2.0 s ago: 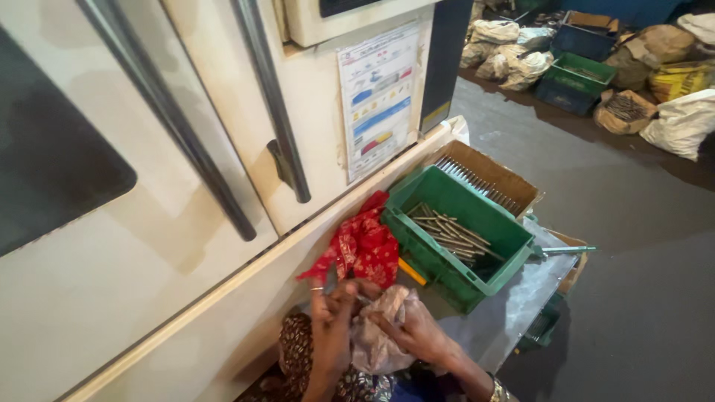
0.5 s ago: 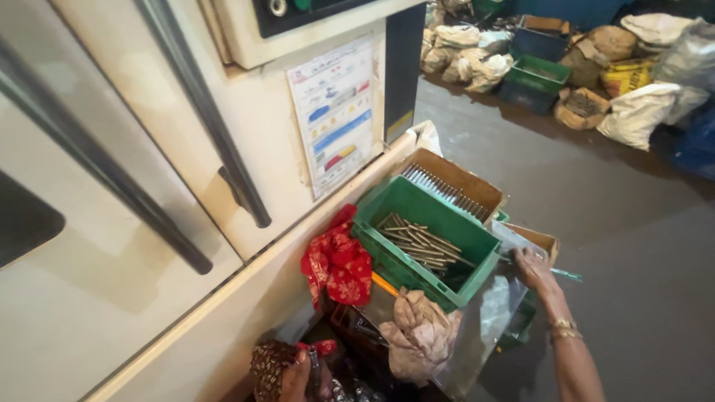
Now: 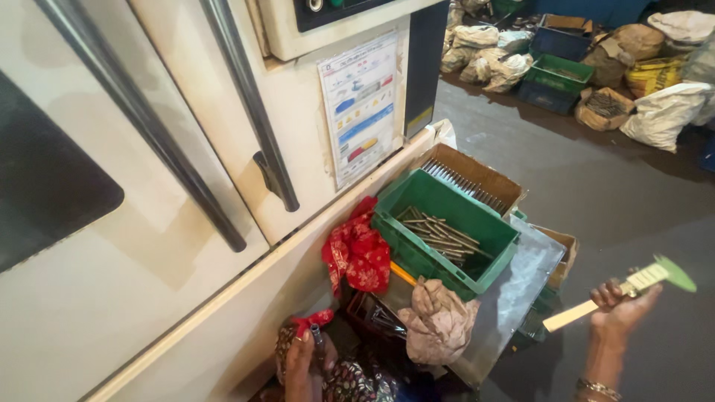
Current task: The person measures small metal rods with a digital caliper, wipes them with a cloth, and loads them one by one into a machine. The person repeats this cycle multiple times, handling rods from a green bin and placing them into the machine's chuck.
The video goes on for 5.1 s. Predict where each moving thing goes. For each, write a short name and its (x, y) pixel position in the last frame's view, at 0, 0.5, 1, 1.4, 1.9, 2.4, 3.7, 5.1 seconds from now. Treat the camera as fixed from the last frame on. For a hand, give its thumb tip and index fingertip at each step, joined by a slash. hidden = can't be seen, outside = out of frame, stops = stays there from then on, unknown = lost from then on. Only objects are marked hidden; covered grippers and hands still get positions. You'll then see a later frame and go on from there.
green digital caliper: (637, 285) (386, 337) outside outside outside outside (364, 374) (303, 391)
small metal rod: (317, 337) (330, 330) (298, 340) (275, 352) (313, 345) (309, 353) (317, 331) (327, 335)
left hand: (303, 333)/(324, 342) (317, 333)/(340, 339) (295, 357)/(294, 318) (287, 353)/(282, 335) (296, 352)/(308, 324) (287, 357)/(293, 310) (306, 332)/(306, 309) (316, 338)/(315, 310)
right hand: (663, 284)/(628, 269) (415, 309)/(415, 265) (361, 351)/(348, 299) (348, 358)/(347, 313) (362, 333)/(352, 285) (359, 332)/(349, 286) (379, 324)/(368, 284) (370, 329)/(360, 283)

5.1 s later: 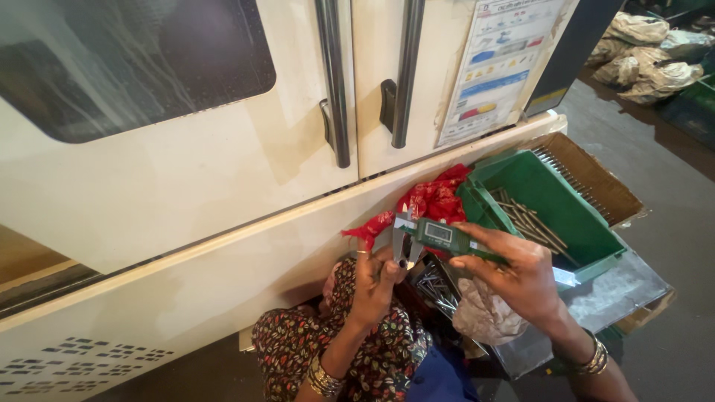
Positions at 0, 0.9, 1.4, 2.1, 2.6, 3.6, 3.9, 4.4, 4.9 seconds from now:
green digital caliper: (460, 241) (458, 262) stops
small metal rod: (402, 265) (391, 289) (392, 289) (392, 289) (397, 286) (394, 289) (392, 288) (397, 283) (396, 290)
left hand: (395, 262)/(396, 241) (380, 292)/(395, 267) (382, 292)/(396, 280) (380, 292)/(395, 281) (387, 286)/(395, 273) (384, 293)/(382, 242) (384, 293)/(394, 268) (387, 285)/(397, 277) (390, 293)/(397, 277)
right hand: (457, 266)/(461, 223) (450, 288)/(460, 239) (451, 289)/(462, 240) (452, 289)/(463, 241) (456, 277)/(467, 237) (449, 287)/(462, 238) (447, 286)/(461, 237) (453, 274)/(457, 231) (451, 284)/(458, 235)

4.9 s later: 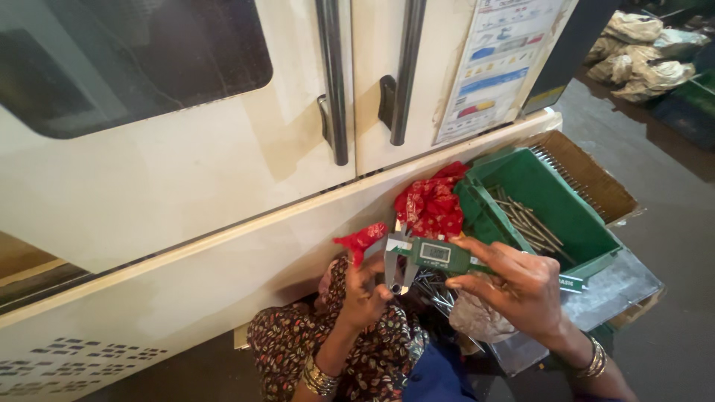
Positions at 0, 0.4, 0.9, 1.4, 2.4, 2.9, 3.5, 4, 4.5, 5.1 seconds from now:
green digital caliper: (459, 259) (456, 263) (457, 266) (471, 247) (589, 302) stops
small metal rod: (395, 289) (394, 294) (394, 295) (386, 274) (422, 241) (513, 230) (612, 194) hidden hidden hidden
sliding machine door with window: (207, 117) (207, 117) (207, 117) (207, 117) (207, 117) (207, 117) (346, 97) (332, 112) (264, 81) (210, 120)
left hand: (389, 293)/(396, 276) (386, 298)/(390, 277) (389, 300)/(395, 289) (384, 274)/(372, 251) (437, 239)/(435, 249) (528, 229)/(541, 203) (356, 130)/(320, 114) (323, 122)/(309, 122) (337, 92)/(319, 101) (336, 95)/(321, 92)
right hand: (452, 284)/(459, 235) (451, 289)/(462, 239) (450, 291)/(461, 240) (474, 262)/(495, 220) (600, 289)/(613, 299) (524, 242)/(531, 222) (601, 193)/(610, 193) (563, 214)/(594, 202) (549, 186)/(578, 177) (554, 180)/(565, 184)

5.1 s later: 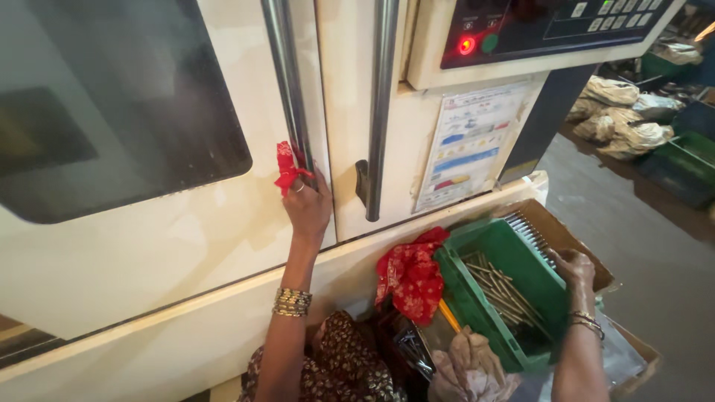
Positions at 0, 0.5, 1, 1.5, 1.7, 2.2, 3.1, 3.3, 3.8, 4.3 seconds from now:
small metal rod: hidden hidden hidden hidden hidden hidden (151, 107) (155, 103) (166, 103) (168, 105)
sliding machine door with window: (184, 201) (188, 186) (130, 195) (62, 242) (12, 250) outside outside outside outside outside
left hand: (316, 167)/(301, 165) (311, 163)/(300, 169) (236, 173)/(220, 185) (107, 173)/(24, 172) (67, 170)/outside outside outside outside outside outside
right hand: (541, 243)/(553, 246) (544, 245)/(554, 249) (562, 237)/(573, 235) (421, 228)/(422, 224) (280, 240)/(281, 230) (183, 163)/(187, 162) (152, 97)/(156, 101) (159, 91)/(167, 94) (164, 97)/(170, 98) (168, 102)/(173, 105)

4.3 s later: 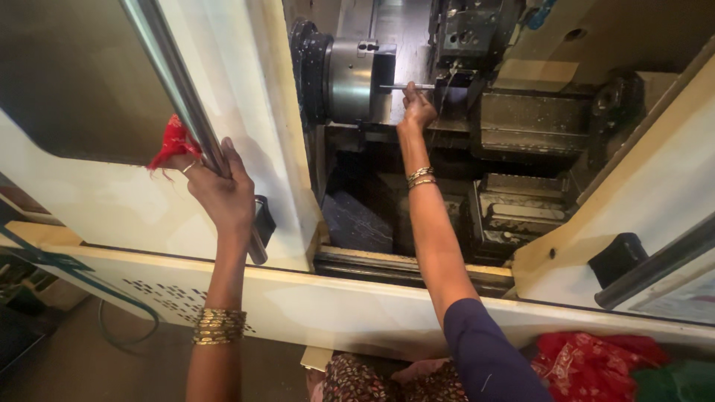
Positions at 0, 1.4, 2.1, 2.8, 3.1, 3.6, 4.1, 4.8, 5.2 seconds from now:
red patterned cloth: (592, 364) (592, 364) (592, 364) (580, 363) (584, 363) (587, 351) (594, 373) outside (479, 388)
sliding machine door with window: (140, 170) (243, 153) (311, 154) (401, 166) (430, 164) (407, 147) (409, 169) stops
left hand: (226, 140)/(195, 140) (244, 150)/(240, 166) (351, 194)/(294, 184) (528, 226)/(505, 212) (577, 232)/(564, 203) (534, 226)/(512, 198) (533, 290)/(494, 244) (453, 396)/(450, 370) (466, 375)/(458, 354)
right hand: (409, 85)/(409, 88) (707, 199)/outside outside (538, 359)/(571, 342) (552, 354)/(565, 354) (562, 348)/(572, 333) (588, 392)/(605, 397) outside/(445, 391) outside/(506, 390)

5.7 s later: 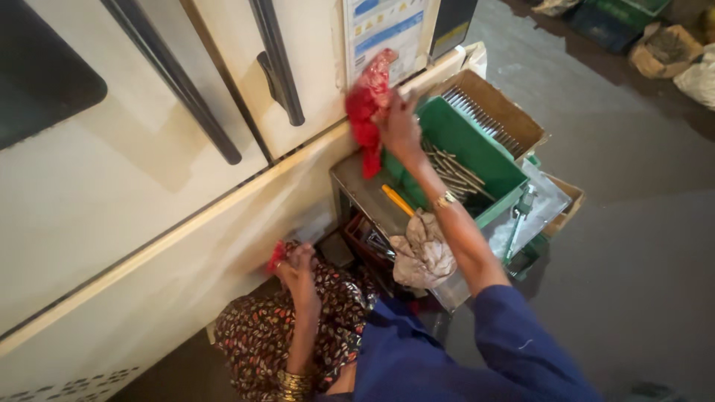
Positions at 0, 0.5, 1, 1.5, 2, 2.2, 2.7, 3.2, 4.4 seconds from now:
beige cloth: (422, 252) (420, 263) (360, 187) (393, 242) (430, 267) (441, 270) (440, 268) (470, 198) (439, 153)
sliding machine door with window: (101, 128) (101, 128) (101, 128) (101, 128) (101, 128) (101, 128) (101, 128) (101, 128) (117, 137)
left hand: (304, 251)/(303, 250) (319, 251)/(311, 242) (289, 254)/(287, 250) (297, 254)/(299, 253) (302, 254)/(306, 253) (304, 254)/(304, 254) (319, 253)/(311, 244) (180, 157)/(107, 154) (171, 75)/(89, 68)
right hand: (377, 115)/(396, 91) (424, 268)/(411, 249) (359, 193)/(353, 178) (400, 255)/(386, 243) (420, 267)/(425, 240) (426, 209)/(427, 197) (434, 268)/(423, 248) (459, 189)/(462, 178) (427, 160)/(422, 142)

